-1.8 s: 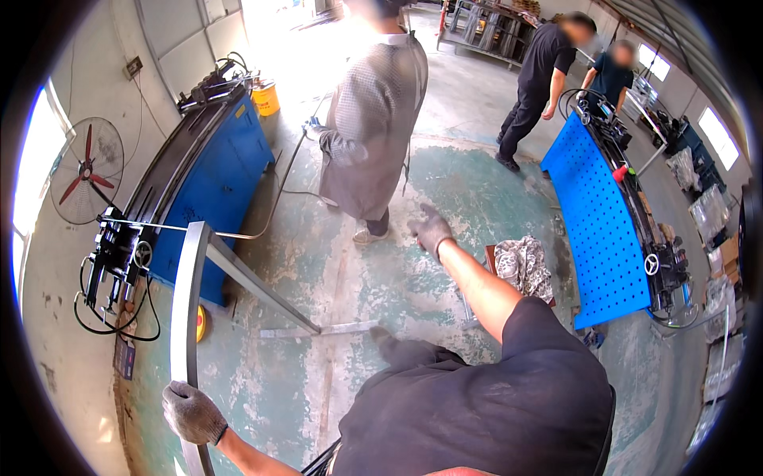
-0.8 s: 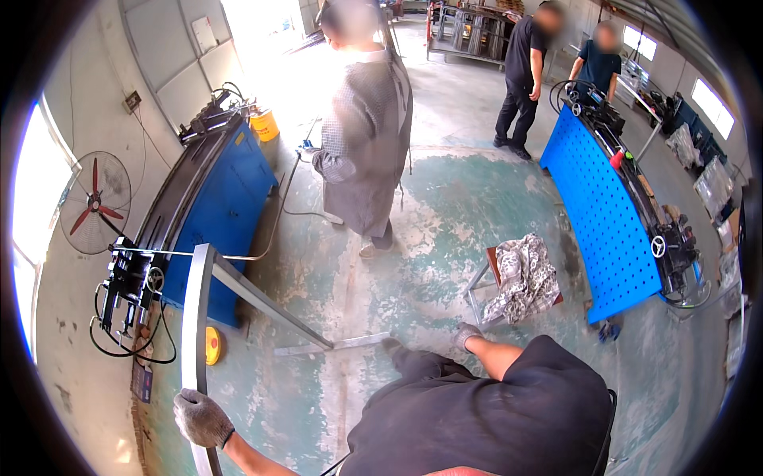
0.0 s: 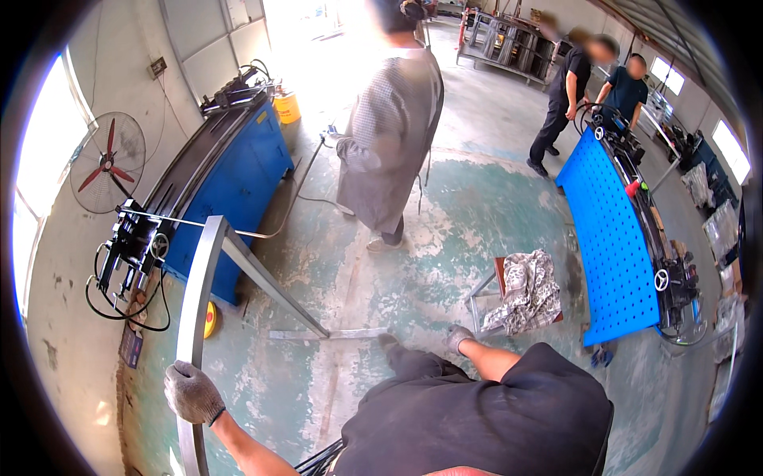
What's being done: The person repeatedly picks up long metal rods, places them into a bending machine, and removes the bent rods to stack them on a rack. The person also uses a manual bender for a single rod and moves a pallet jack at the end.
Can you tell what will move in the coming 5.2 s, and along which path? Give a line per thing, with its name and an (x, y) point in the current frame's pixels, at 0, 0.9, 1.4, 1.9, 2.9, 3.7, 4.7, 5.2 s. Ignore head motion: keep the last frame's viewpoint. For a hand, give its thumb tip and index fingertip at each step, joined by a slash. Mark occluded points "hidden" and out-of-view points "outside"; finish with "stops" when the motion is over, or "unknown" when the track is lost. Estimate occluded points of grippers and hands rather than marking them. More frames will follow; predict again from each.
left hand: (176, 363)/(180, 373) (177, 372)/(177, 378) (172, 366)/(174, 372) (171, 356)/(178, 368) (170, 350)/(174, 362) (177, 382)/(175, 386) (204, 354)/(202, 364) (461, 221)/(456, 223)
right hand: (444, 340)/(451, 329) (417, 329)/(418, 321) (391, 317)/(400, 312) (405, 314)/(405, 308) (396, 310)/(402, 305) (400, 308)/(403, 299) (448, 291)/(451, 288) (477, 213)/(479, 212)

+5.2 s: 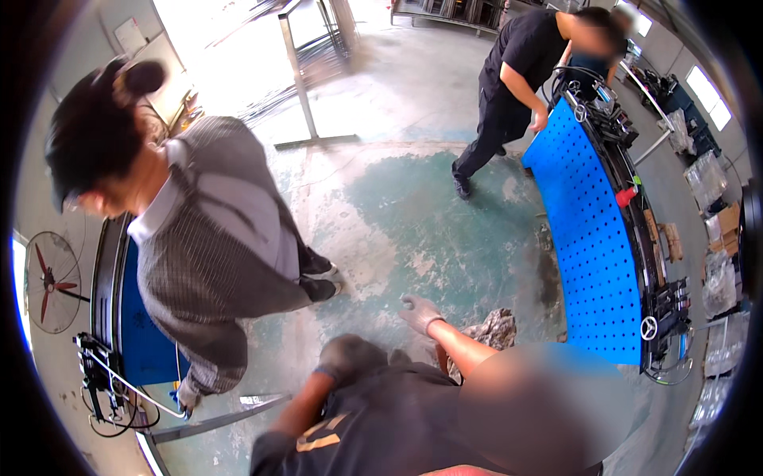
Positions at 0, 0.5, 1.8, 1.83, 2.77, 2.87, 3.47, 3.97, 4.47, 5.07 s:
left hand: (371, 352)/(367, 348) (387, 192)/(386, 195) (352, 50)/(352, 52) (354, 46)/(354, 49) (371, 12)/(370, 14) (369, 9)/(368, 12) (361, 1)/(361, 3) outside outside outside
right hand: (400, 311)/(406, 299) (416, 188)/(423, 184) (441, 85)/(443, 89) (441, 84)/(443, 88) (424, 27)/(426, 28) (422, 25)/(423, 27) outside outside outside outside

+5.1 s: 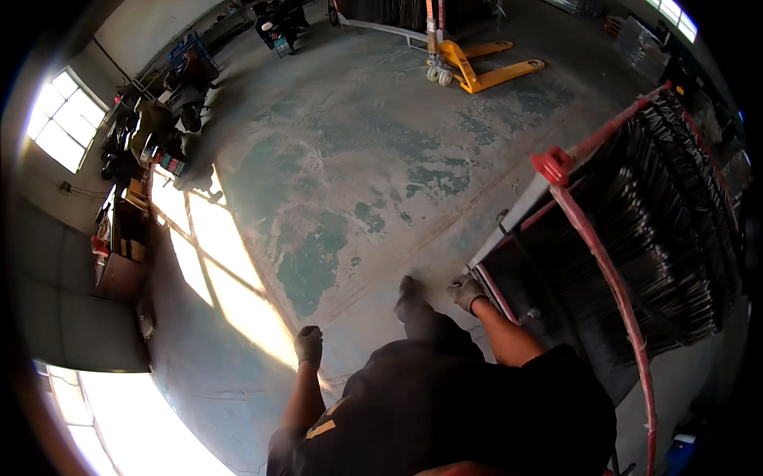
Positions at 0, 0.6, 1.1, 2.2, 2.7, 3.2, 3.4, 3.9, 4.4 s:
yellow pallet jack: (458, 64) (458, 64) (458, 64) (415, 2) (397, 11) (359, 16) (334, 22) (274, 46) (220, 72)
left hand: (318, 330)/(321, 328) (329, 191)/(328, 193) (337, 83)/(339, 86) (371, 15)/(375, 13) (348, 37)/(349, 36) (306, 41)/(306, 40) (286, 43)/(287, 42) (240, 56)/(242, 53) (204, 77)/(205, 73)
right hand: (449, 288)/(454, 282) (394, 99)/(401, 100) (421, 18)/(426, 18) (391, 30)/(393, 32) (367, 42)/(369, 45) (317, 47)/(321, 49) (291, 49)/(296, 51) (237, 69)/(242, 70) (197, 93)/(200, 91)

